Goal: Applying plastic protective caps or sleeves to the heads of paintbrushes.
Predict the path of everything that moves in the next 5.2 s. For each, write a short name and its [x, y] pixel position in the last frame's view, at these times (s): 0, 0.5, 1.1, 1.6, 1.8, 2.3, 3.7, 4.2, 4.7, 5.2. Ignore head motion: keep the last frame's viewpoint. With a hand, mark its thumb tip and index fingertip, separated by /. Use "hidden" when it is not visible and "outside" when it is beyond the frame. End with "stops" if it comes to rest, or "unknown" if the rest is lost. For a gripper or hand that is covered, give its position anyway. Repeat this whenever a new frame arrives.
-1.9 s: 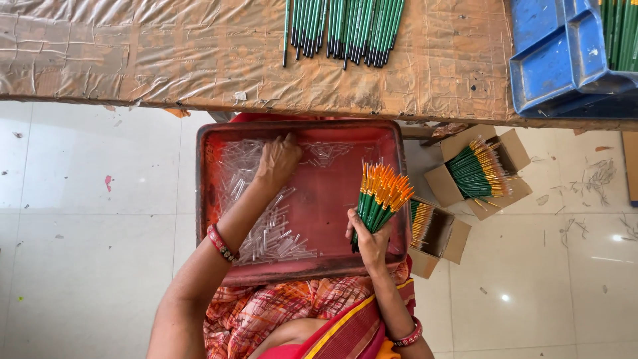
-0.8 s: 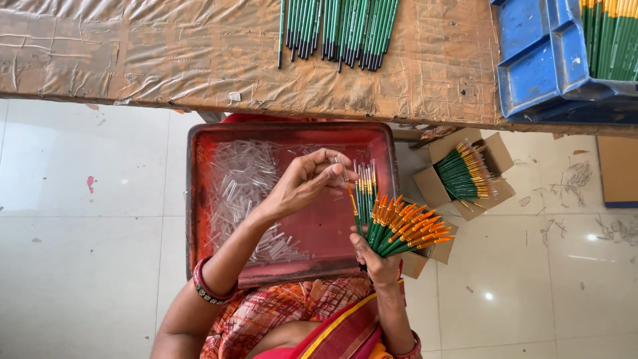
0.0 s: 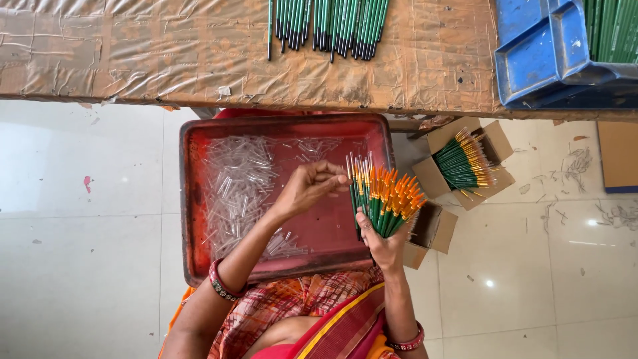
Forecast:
bunch of green paintbrushes: [388, 207] [385, 220] [392, 206] [383, 221] [361, 217] [388, 196] [382, 218] [384, 225] [381, 209] [378, 226]
clear plastic brush caps: [344, 178] [348, 182] [345, 179] [347, 186] [332, 187] [273, 187] [333, 178] [339, 178] [327, 177] [326, 168]
left hand: [338, 178]/[343, 175] [346, 182]/[351, 185] [340, 183]/[343, 176] [344, 184]/[350, 188] [335, 188]/[332, 187] [265, 197]/[268, 197] [329, 180]/[331, 176] [333, 177]/[340, 178] [328, 184]/[331, 167] [317, 159]/[329, 158]
right hand: [362, 213]/[365, 211] [354, 222]/[358, 220] [365, 214]/[366, 212] [350, 226]/[355, 222] [350, 224]/[356, 231] [365, 204]/[366, 208] [350, 223]/[349, 220] [346, 228]/[350, 220] [359, 213]/[358, 216] [346, 231]/[350, 223]

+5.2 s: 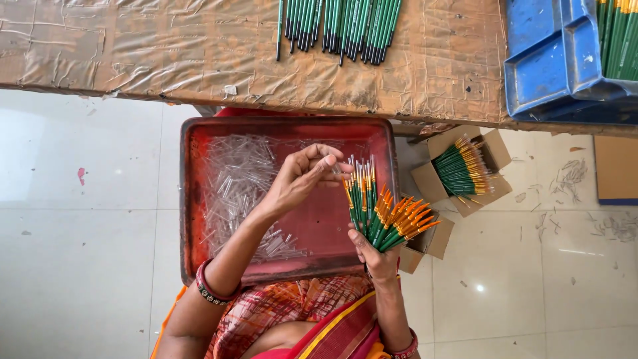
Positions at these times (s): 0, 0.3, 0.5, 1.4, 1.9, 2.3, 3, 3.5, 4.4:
bunch of green paintbrushes: [387, 227] [360, 216] [383, 208] [370, 218] [382, 204] [381, 208] [372, 225] [372, 210] [344, 195]
green paintbrush: [354, 214] [347, 202] [338, 206] hidden hidden hidden hidden hidden hidden
clear plastic brush caps: [337, 166] [335, 175] [318, 180] [336, 181] [306, 157] [333, 175] [343, 183] [273, 157] [273, 158]
left hand: [328, 156]/[341, 156] [336, 176]/[339, 177] [326, 184]/[322, 170] [338, 181]/[338, 187] [314, 170]/[303, 170] [332, 183]/[332, 175] [343, 181]/[338, 187] [275, 165]/[277, 163] [271, 174]/[270, 176]
right hand: [353, 230]/[358, 223] [350, 221]/[357, 226] [364, 213]/[367, 215] [351, 224]/[352, 217] [362, 210]/[365, 208] [356, 218]/[355, 216] [353, 228]/[355, 225] [357, 221]/[361, 225] [333, 220]/[336, 222]

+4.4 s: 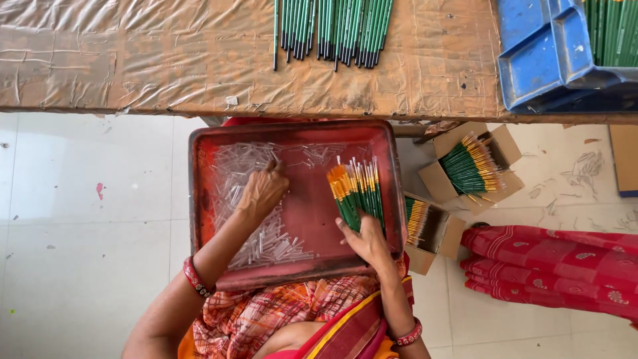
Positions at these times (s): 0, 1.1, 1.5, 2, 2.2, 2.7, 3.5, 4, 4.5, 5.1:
bunch of green paintbrushes: [347, 199] [380, 225] [387, 206] [390, 229] [387, 224] [388, 212] [368, 217] [389, 210] [364, 213] [388, 216]
clear plastic brush caps: [276, 166] [332, 178] [329, 183] [341, 176] [347, 186] [342, 186] [340, 184] [286, 167] [290, 172] [291, 177]
left hand: [275, 181]/[273, 184] [332, 179]/[338, 180] [331, 189]/[326, 180] [331, 171]/[341, 170] [345, 187]/[349, 188] [340, 193]/[337, 186] [344, 182]/[342, 186] [283, 179]/[284, 179] [289, 185]/[293, 178] [292, 184]/[289, 183]
right hand: [337, 224]/[339, 226] [351, 230]/[354, 228] [366, 213]/[368, 208] [359, 237]/[363, 232] [358, 233]/[364, 228] [361, 222]/[362, 217] [358, 224]/[361, 229] [368, 217]/[362, 219] [344, 227]/[337, 230] [361, 226]/[362, 221]

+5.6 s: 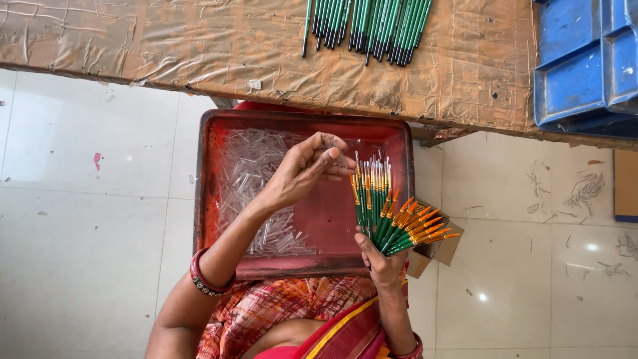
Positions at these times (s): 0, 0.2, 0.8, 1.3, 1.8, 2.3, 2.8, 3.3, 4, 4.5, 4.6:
bunch of green paintbrushes: [395, 230] [395, 230] [406, 218] [406, 232] [412, 224] [412, 230] [405, 222] [412, 207] [401, 228] [380, 206] [394, 204]
clear plastic brush caps: [341, 156] [346, 164] [352, 183] [351, 168] [366, 179] [366, 193] [361, 180] [306, 166] [348, 169] [346, 172] [344, 176]
left hand: [332, 150]/[343, 150] [338, 159]/[348, 162] [351, 186]/[350, 177] [344, 160]/[356, 160] [361, 180]/[368, 180] [364, 193]/[380, 187] [359, 182]/[362, 175] [304, 180]/[305, 180] [346, 162]/[355, 160] [351, 182]/[350, 172] [349, 188]/[346, 179]
right hand: [361, 235]/[366, 230] [360, 234]/[364, 230] [377, 219]/[377, 217] [369, 236]/[378, 228] [380, 235]/[383, 230] [379, 249]/[384, 237] [372, 227]/[377, 222] [402, 207]/[413, 204] [365, 234]/[371, 226] [378, 212]/[382, 212] [387, 206]/[391, 204]

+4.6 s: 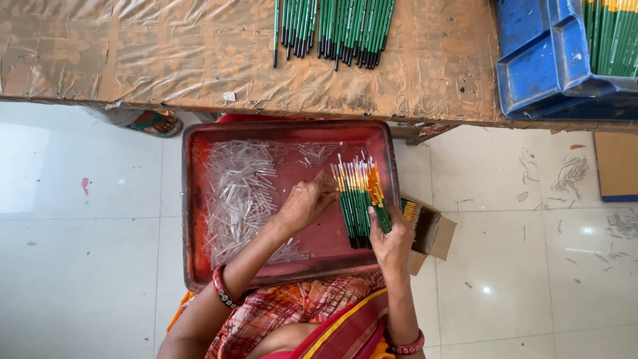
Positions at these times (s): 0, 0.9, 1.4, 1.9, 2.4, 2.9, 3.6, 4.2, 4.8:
bunch of green paintbrushes: [379, 204] [368, 209] [380, 205] [330, 197] [361, 193] [365, 213] [353, 201] [371, 218] [373, 202]
clear plastic brush caps: [329, 179] [342, 184] [261, 156] [264, 151] [253, 158] [317, 173] [311, 176] [324, 172] [321, 183]
left hand: [334, 192]/[331, 183] [345, 190]/[346, 188] [263, 169]/[263, 169] [268, 165]/[268, 164] [255, 173]/[255, 175] [310, 174]/[319, 171] [318, 180]/[316, 175] [317, 165]/[329, 162] [323, 189]/[321, 183]
right hand: [372, 206]/[376, 205] [356, 221]/[358, 222] [362, 216]/[358, 212] [325, 218]/[324, 213] [349, 208]/[343, 209] [336, 225]/[338, 219] [343, 210]/[346, 208] [342, 229]/[347, 222] [351, 211]/[350, 206]

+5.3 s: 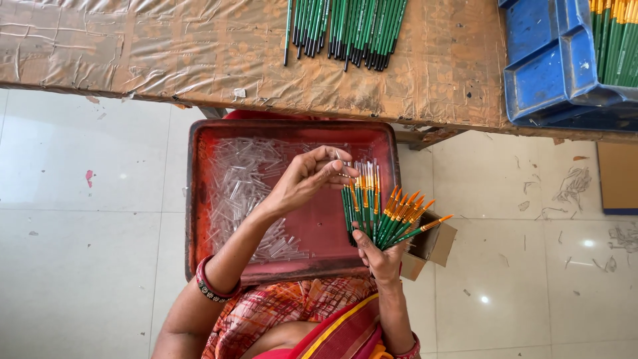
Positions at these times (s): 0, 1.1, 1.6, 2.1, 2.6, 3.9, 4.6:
bunch of green paintbrushes: [391, 224] [387, 228] [370, 204] [358, 211] [369, 212] [384, 217] [383, 215]
green paintbrush: [358, 211] [327, 223] [327, 223] hidden hidden hidden hidden
green paintbrush: hidden [354, 216] [318, 175] hidden hidden hidden hidden
clear plastic brush caps: [344, 168] [340, 170] [300, 176] [321, 189] [280, 164] [354, 184] [348, 171]
left hand: [335, 163]/[348, 159] [332, 162]/[344, 160] [297, 185]/[297, 174] [317, 195]/[312, 195] [275, 173]/[275, 174] [354, 185]/[356, 182] [345, 168]/[357, 165]
right hand: [358, 232]/[363, 225] [356, 232]/[361, 229] [360, 214]/[365, 211] [347, 223]/[343, 217] [352, 221]/[350, 215] [361, 222]/[360, 222] [360, 228]/[359, 227]

